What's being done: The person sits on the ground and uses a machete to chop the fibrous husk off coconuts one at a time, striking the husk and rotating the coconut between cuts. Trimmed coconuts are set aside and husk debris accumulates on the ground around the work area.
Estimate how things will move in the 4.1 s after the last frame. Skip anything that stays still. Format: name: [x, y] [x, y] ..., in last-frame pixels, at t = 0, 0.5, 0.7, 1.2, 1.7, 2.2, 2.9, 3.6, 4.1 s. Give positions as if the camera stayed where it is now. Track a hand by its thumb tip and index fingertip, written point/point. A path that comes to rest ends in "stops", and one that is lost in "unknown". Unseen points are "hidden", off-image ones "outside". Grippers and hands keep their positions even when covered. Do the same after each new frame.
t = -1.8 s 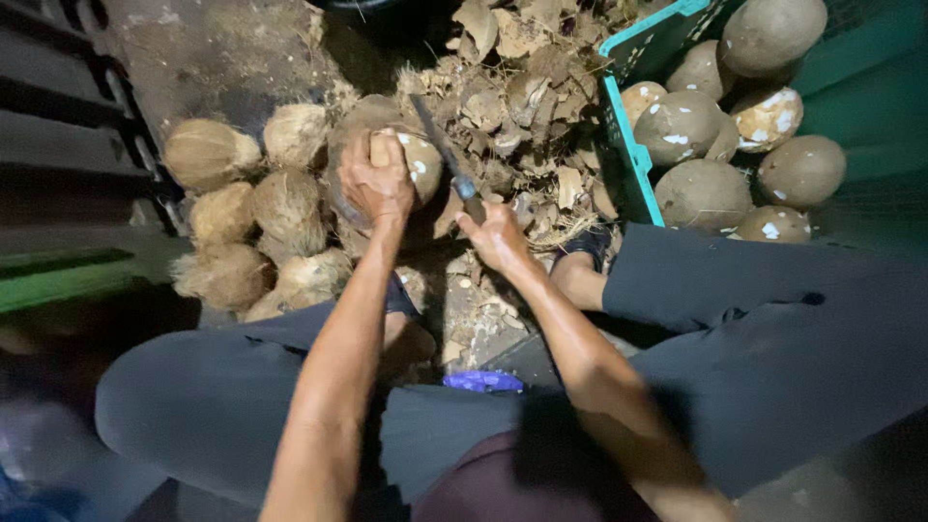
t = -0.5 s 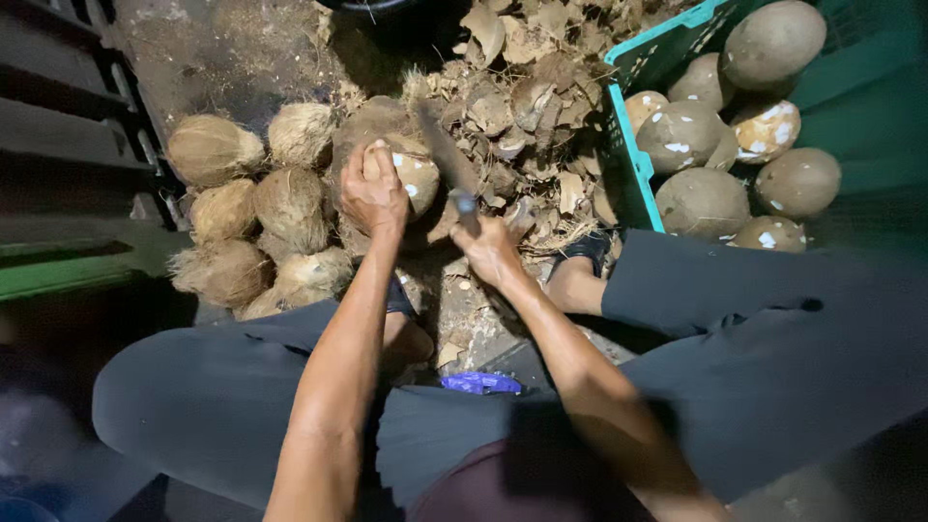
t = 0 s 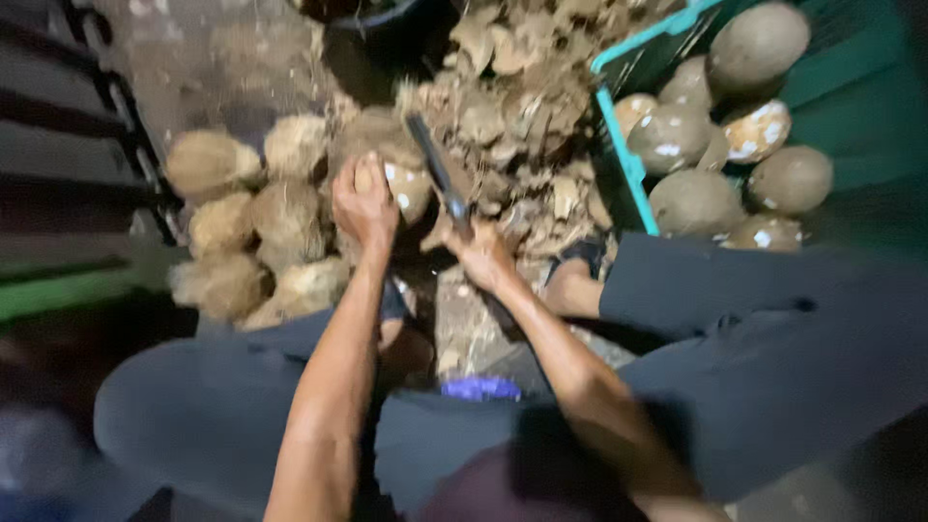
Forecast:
left hand: [371, 158]/[353, 157] [360, 163]/[350, 169] [348, 153]/[356, 170] [367, 166]/[344, 160] [366, 154]/[349, 156] [366, 155]/[349, 159] [368, 163]/[346, 167] [372, 167]/[356, 177] [376, 164]/[326, 174]

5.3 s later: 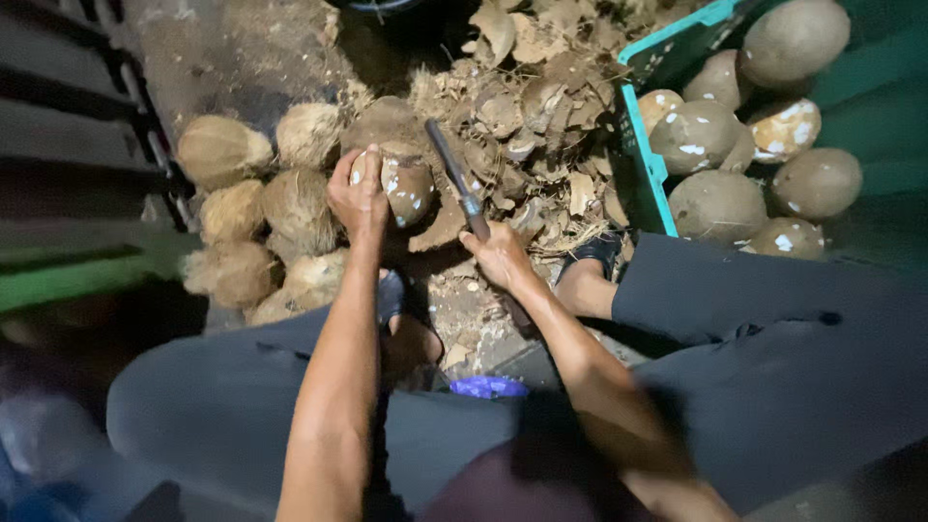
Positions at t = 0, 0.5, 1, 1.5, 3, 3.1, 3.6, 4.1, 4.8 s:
machete with wooden handle: [467, 200] [474, 172] [467, 194] [467, 186] [529, 151] [537, 148] [470, 191] [458, 200] [442, 200]
smooth coconut with white nicks: [393, 188] [395, 184] [392, 191] [389, 191] [380, 189] [391, 189] [392, 177] [396, 166] [392, 166]
left hand: [375, 149]/[362, 153] [374, 148]/[359, 153] [373, 154]/[362, 156] [369, 156]/[356, 166] [328, 155]/[341, 175] [365, 156]/[349, 157] [380, 141]/[354, 147] [379, 128]/[364, 138] [374, 127]/[361, 142]
right hand: [452, 229]/[474, 247] [455, 220]/[470, 240] [450, 230]/[466, 248] [454, 224]/[471, 242] [497, 197]/[505, 208] [501, 190]/[510, 204] [465, 227]/[478, 234] [466, 227]/[477, 236] [459, 229]/[462, 228]

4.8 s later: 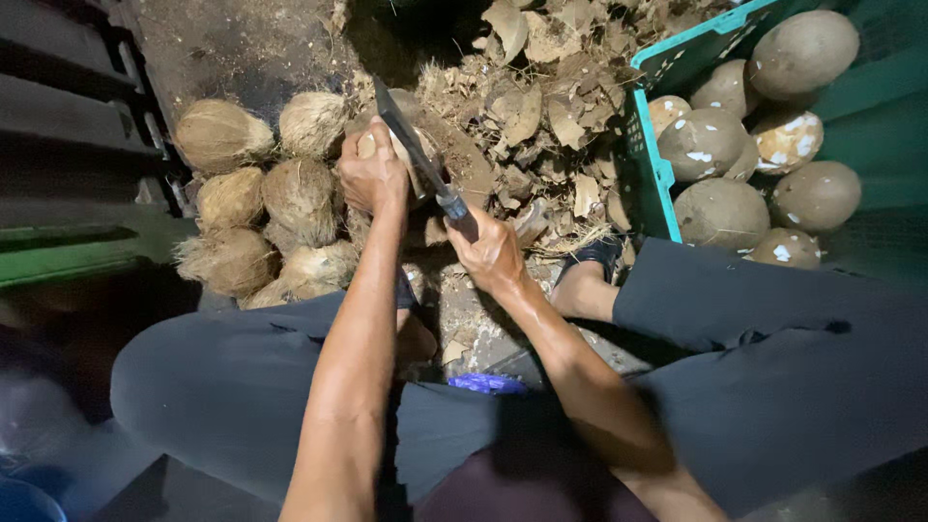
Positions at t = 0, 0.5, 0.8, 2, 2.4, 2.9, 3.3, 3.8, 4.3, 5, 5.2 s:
machete with wooden handle: [444, 196] [478, 180] [478, 178] [472, 100] [455, 190] [484, 241] [521, 257] [573, 146] [515, 145] [486, 183] [497, 176]
smooth coconut with white nicks: [394, 160] [390, 175] [388, 174] [789, 215] stops
large hairy brown coconut: [222, 135] [222, 135] [222, 135] [222, 135] [222, 135] [232, 135] [238, 150] [234, 88] [408, 164] stops
left hand: [378, 119]/[363, 133] [376, 139]/[363, 144] [350, 142]/[363, 129] [517, 129]/[503, 117] [293, 168]/[259, 166] [270, 136]/[196, 134] [247, 137]/[178, 161] [258, 56]/[181, 32] [427, 176]/[399, 112] [383, 119]/[367, 117] [385, 124]/[369, 122]
right hand: [459, 226]/[462, 224] [471, 215]/[483, 231] [465, 214]/[477, 223] [468, 203]/[477, 221] [456, 230]/[470, 231] [482, 276]/[491, 282] [521, 283]/[545, 288] [549, 192]/[562, 202] [497, 198]/[510, 198] [470, 216]/[484, 227] [480, 213]/[491, 227]

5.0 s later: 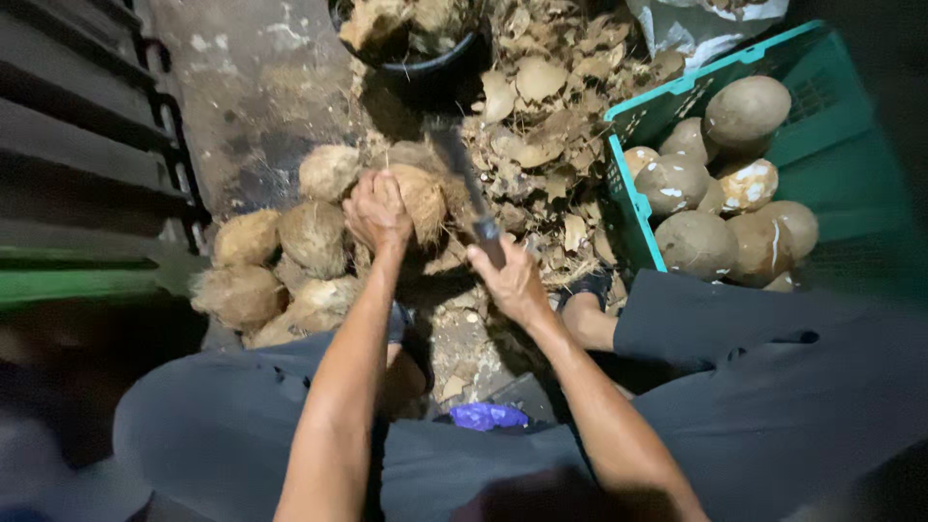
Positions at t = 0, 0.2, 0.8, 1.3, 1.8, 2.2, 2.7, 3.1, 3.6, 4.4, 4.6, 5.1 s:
machete with wooden handle: [483, 222] [494, 216] [473, 249] [485, 237] [512, 187] [492, 212] [474, 238] [484, 229] [488, 222] [471, 245] [461, 240] [491, 193]
left hand: [390, 169]/[374, 168] [391, 173]/[376, 172] [390, 167]/[375, 171] [423, 167]/[391, 143] [402, 168]/[375, 167] [411, 183]/[382, 175] [411, 186]/[366, 185] [394, 167]/[373, 170] [403, 174]/[380, 167] [411, 195]/[376, 183] [400, 189]/[369, 183] [401, 174]/[370, 179]
right hand: [469, 251]/[482, 262] [478, 249]/[488, 262] [464, 272]/[480, 283] [475, 266]/[492, 273] [495, 227]/[505, 241] [477, 250]/[485, 249] [467, 267]/[482, 270] [472, 252]/[484, 258] [470, 248]/[488, 261] [461, 265]/[471, 276] [452, 264]/[465, 269] [466, 237]/[479, 259]

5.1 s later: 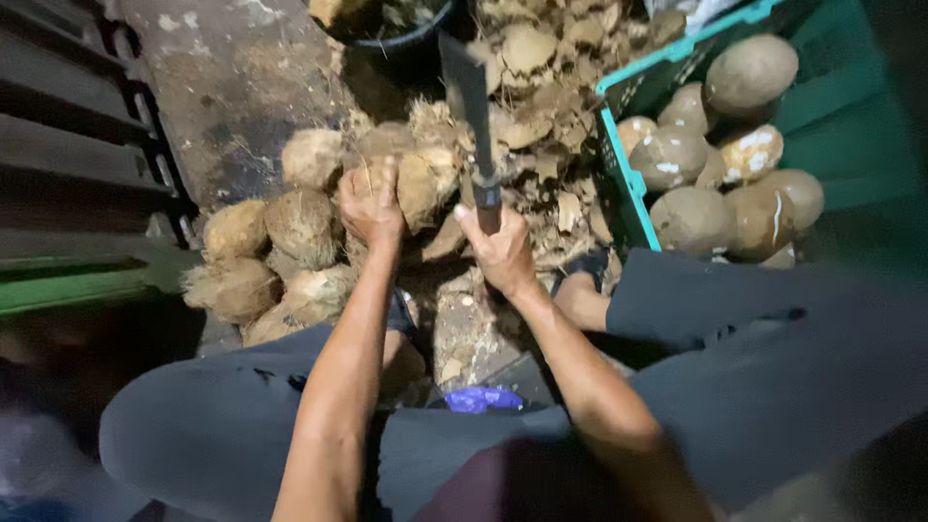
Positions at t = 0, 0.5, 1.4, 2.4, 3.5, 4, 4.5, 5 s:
machete with wooden handle: [484, 171] [489, 183] [511, 164] [517, 208] [517, 208] [517, 208] [517, 208] [510, 201]
large hairy brown coconut: [406, 188] [408, 187] [408, 197] [382, 199] [389, 190] [387, 208] [386, 204] [378, 184]
clump of fibrous coconut husk: hidden hidden [459, 188] [434, 218] [474, 13] outside outside outside
left hand: [389, 157]/[358, 162] [385, 162]/[355, 172] [402, 176]/[371, 156] [382, 181]/[347, 160] [393, 161]/[355, 161] [397, 186]/[351, 180] [389, 175]/[336, 168] [403, 176]/[333, 142]
right hand: [459, 220]/[473, 242] [458, 219]/[472, 220] [487, 211]/[497, 217] [431, 215]/[429, 179] [484, 38]/[510, 10] unknown

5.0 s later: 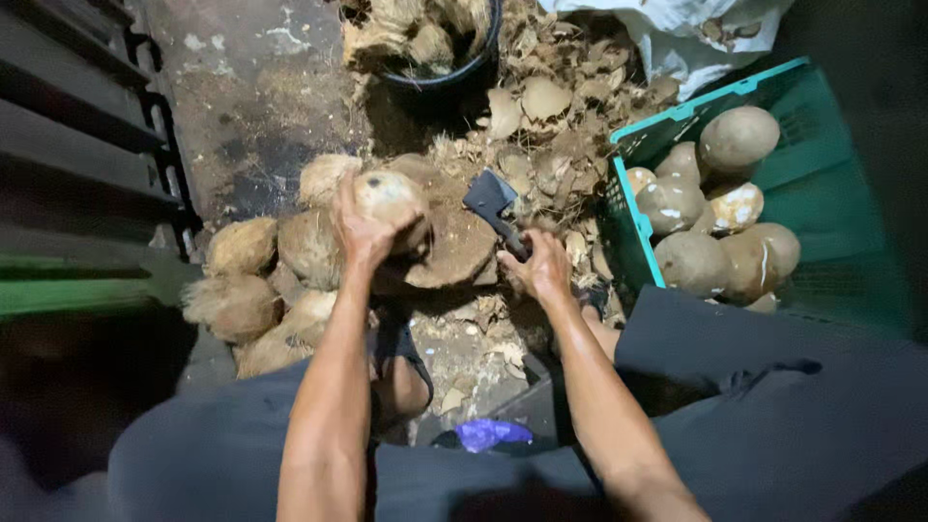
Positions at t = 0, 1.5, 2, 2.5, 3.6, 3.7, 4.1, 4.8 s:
machete with wooden handle: [510, 235] [495, 227] [514, 208] [521, 214] [490, 231] [500, 231] [475, 234] [467, 233]
large hairy brown coconut: [387, 210] [403, 219] [404, 223] [411, 221] [413, 225] [413, 226] [403, 227] [401, 226]
left hand: [413, 204]/[346, 167] [372, 175]/[371, 202] [373, 181]/[377, 203] [382, 185]/[378, 205] [387, 190]/[380, 207] [387, 190]/[380, 207] [374, 190]/[373, 209] [378, 176]/[379, 198]
right hand: [503, 243]/[528, 224] [484, 266]/[487, 262] [483, 256]/[488, 261] [486, 256]/[492, 265] [469, 262]/[483, 279] [469, 262]/[482, 280] [468, 269]/[480, 263] [465, 263]/[480, 277]

